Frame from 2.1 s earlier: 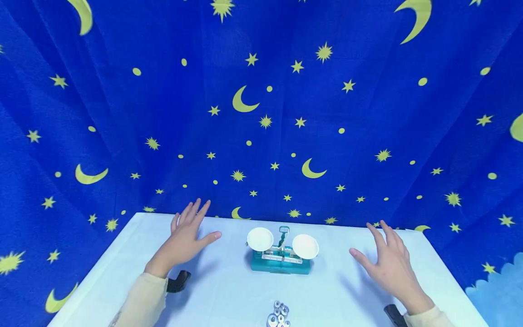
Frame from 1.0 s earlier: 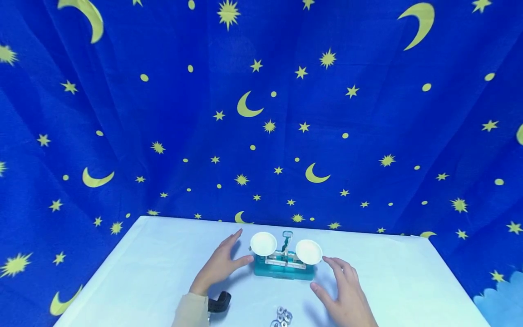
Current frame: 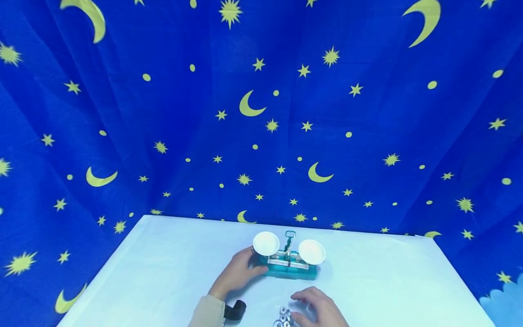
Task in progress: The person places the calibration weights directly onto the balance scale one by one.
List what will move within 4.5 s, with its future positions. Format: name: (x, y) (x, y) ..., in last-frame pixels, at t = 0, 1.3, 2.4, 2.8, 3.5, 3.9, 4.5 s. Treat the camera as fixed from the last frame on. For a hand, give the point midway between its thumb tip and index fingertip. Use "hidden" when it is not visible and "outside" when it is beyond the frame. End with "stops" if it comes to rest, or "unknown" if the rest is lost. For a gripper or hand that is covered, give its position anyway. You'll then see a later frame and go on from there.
large silver calibration weight: hidden (292, 316) (294, 309) (295, 305) (297, 295) (298, 288) (300, 279)
right hand: (287, 306) (289, 317) (292, 309) (293, 305) (294, 293) (294, 287) (298, 278)

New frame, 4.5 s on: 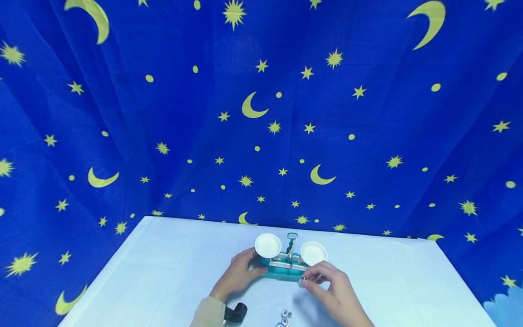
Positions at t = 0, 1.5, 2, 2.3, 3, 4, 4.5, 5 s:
large silver calibration weight: (302, 282) (308, 262) (311, 255) (312, 251) (314, 247) stops
right hand: (300, 280) (304, 259) (308, 253) (310, 249) (312, 246) (313, 246) (315, 244) (312, 251)

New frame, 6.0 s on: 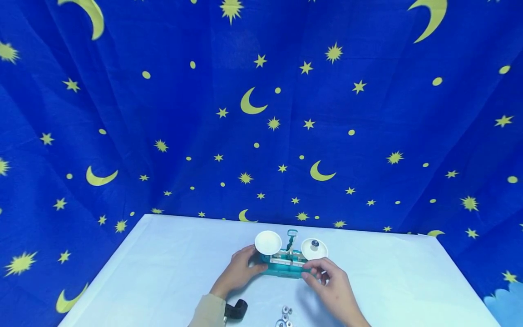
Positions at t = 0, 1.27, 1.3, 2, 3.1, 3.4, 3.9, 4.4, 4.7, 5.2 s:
right hand: (301, 271) (286, 294) (286, 295) (286, 307) (287, 312) (288, 312) (288, 311) (289, 309) (289, 306) (291, 302)

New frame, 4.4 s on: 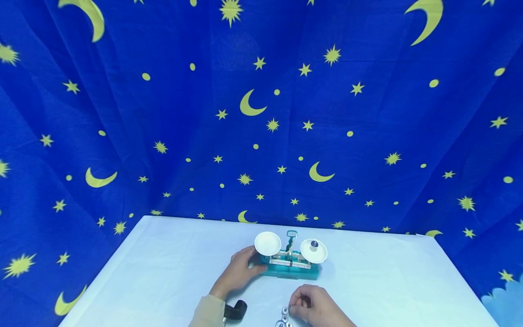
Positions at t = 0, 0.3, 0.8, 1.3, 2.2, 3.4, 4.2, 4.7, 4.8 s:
tiny silver calibration weight: (290, 308) (290, 306) (292, 302) (295, 295) (305, 280) (319, 261) (319, 252) stops
right hand: (288, 310) (289, 306) (291, 303) (293, 296) (303, 282) (318, 260) (320, 252) stops

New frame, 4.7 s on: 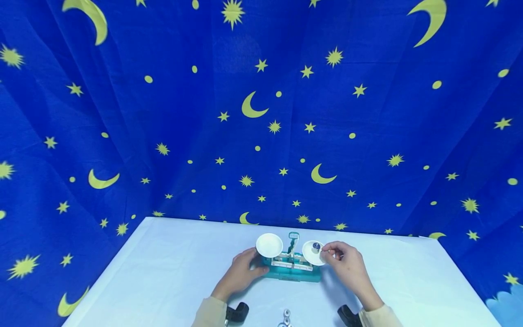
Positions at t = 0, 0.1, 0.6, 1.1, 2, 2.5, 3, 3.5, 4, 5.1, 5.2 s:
right hand: (322, 252) (321, 252) (321, 252) (321, 252) (320, 258) (314, 269) (307, 277) (300, 284) (292, 292) (283, 307) (283, 308)

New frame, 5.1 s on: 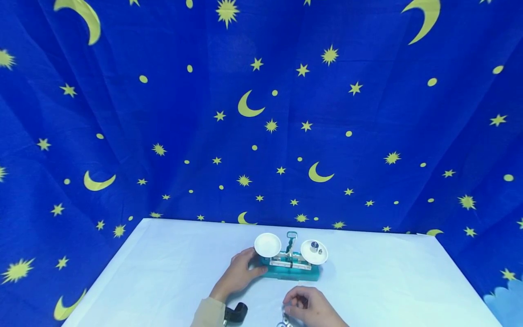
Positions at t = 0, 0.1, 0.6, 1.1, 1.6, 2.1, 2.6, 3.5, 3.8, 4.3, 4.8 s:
small silver calibration weight: (284, 310) (284, 310) (284, 312) (284, 312) (285, 313) (285, 312) (285, 311) (289, 304) (290, 301) (296, 293) (300, 286)
right hand: (282, 307) (282, 308) (283, 310) (284, 312) (284, 312) (283, 312) (283, 311) (288, 304) (290, 301) (294, 293) (299, 286)

